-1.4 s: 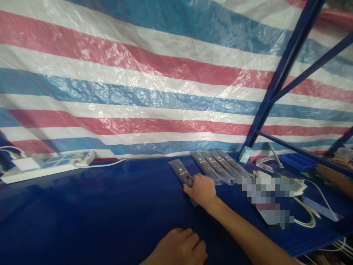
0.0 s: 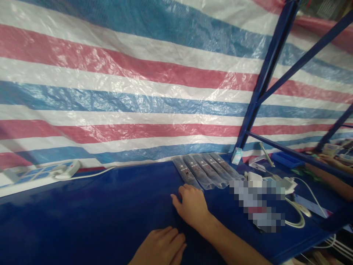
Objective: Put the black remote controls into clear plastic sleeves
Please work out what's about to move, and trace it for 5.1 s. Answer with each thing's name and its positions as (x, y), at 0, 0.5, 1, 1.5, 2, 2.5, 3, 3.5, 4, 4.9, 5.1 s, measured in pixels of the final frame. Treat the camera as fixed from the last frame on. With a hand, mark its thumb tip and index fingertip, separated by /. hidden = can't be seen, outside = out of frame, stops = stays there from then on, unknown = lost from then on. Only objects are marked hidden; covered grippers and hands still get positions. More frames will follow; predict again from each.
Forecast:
black remote control: (187, 174) (186, 176) (173, 191) (165, 210) (167, 211) (168, 210) (183, 219) (183, 210) (151, 213) stops
clear plastic sleeve: (186, 173) (185, 175) (172, 189) (165, 210) (168, 212) (167, 209) (172, 204) (105, 177) (135, 232) stops
black remote control: (198, 172) (198, 172) (198, 172) (198, 172) (198, 172) (198, 172) (198, 172) (198, 172) (198, 172) (184, 192) (186, 195)
clear plastic sleeve: (198, 172) (198, 172) (198, 172) (198, 172) (198, 172) (198, 172) (198, 172) (198, 172) (198, 172) (182, 191) (186, 195)
left hand: (183, 241)/(184, 245) (183, 242)/(184, 244) (155, 198)/(157, 193) (140, 187)/(143, 190) (141, 187)/(143, 190) (142, 178)/(144, 181) (162, 160)/(160, 166) (68, 144)/(66, 153) (120, 195)/(115, 203) (148, 180)/(151, 180) (166, 175)/(166, 178)
right hand: (175, 193)/(179, 196) (188, 184)/(191, 183) (180, 208)/(178, 212) (173, 212)/(180, 222) (185, 199)/(194, 212) (190, 201)/(200, 214) (193, 243)/(196, 226) (193, 230)/(200, 231) (155, 232)/(167, 222) (194, 211)/(193, 217) (197, 214)/(199, 219)

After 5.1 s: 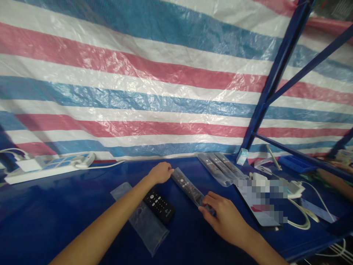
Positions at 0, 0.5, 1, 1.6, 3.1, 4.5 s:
black remote control: (191, 190) (191, 192) (193, 191) (204, 191) (171, 193) (171, 193)
clear plastic sleeve: (191, 190) (193, 193) (195, 192) (212, 189) (152, 198) (163, 202)
black remote control: (214, 169) (214, 169) (214, 169) (214, 169) (211, 169) (205, 192)
clear plastic sleeve: (214, 169) (214, 169) (214, 169) (214, 169) (211, 169) (207, 195)
left hand: (172, 170)/(172, 173) (171, 170)/(174, 170) (174, 162)/(177, 163) (200, 148)/(200, 155) (128, 177)/(130, 176) (191, 171)/(188, 170)
right hand: (202, 206)/(203, 212) (216, 209)/(218, 218) (225, 214)/(228, 225) (214, 222)/(215, 213) (214, 177)/(213, 177) (231, 211)/(234, 223)

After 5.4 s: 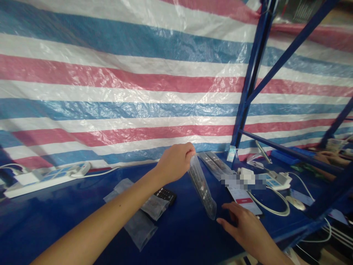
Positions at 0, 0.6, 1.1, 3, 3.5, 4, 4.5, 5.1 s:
black remote control: (202, 188) (197, 195) (172, 187) (177, 187) stops
clear plastic sleeve: (202, 185) (154, 148) (152, 189) (148, 185) stops
black remote control: (212, 167) (212, 167) (212, 167) (206, 188) (206, 185) (206, 176) (205, 180) (200, 176)
clear plastic sleeve: (212, 167) (212, 167) (212, 167) (208, 190) (208, 187) (206, 172) (202, 160) (169, 166)
left hand: (192, 151)/(192, 157) (135, 122)/(136, 127) (130, 174)/(131, 178) (193, 168)/(191, 167) (189, 162)/(192, 160) (198, 143)/(201, 146) (197, 130)/(200, 135) (147, 148)/(145, 153)
right hand: (219, 216)/(220, 209) (208, 210)/(210, 205) (183, 195)/(188, 188) (225, 203)/(227, 211) (226, 206)/(230, 215) (224, 207)/(225, 211) (206, 196)/(208, 188) (205, 189)/(210, 185)

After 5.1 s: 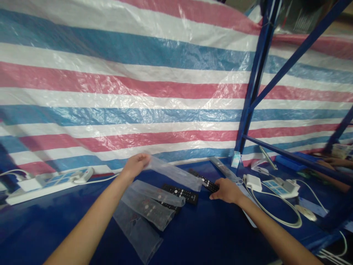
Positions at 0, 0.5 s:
black remote control: (205, 183) (195, 185)
clear plastic sleeve: (174, 173) (171, 187)
left hand: (152, 154)/(150, 159) (141, 179)/(142, 180)
right hand: (211, 197)/(216, 192) (212, 176)/(215, 172)

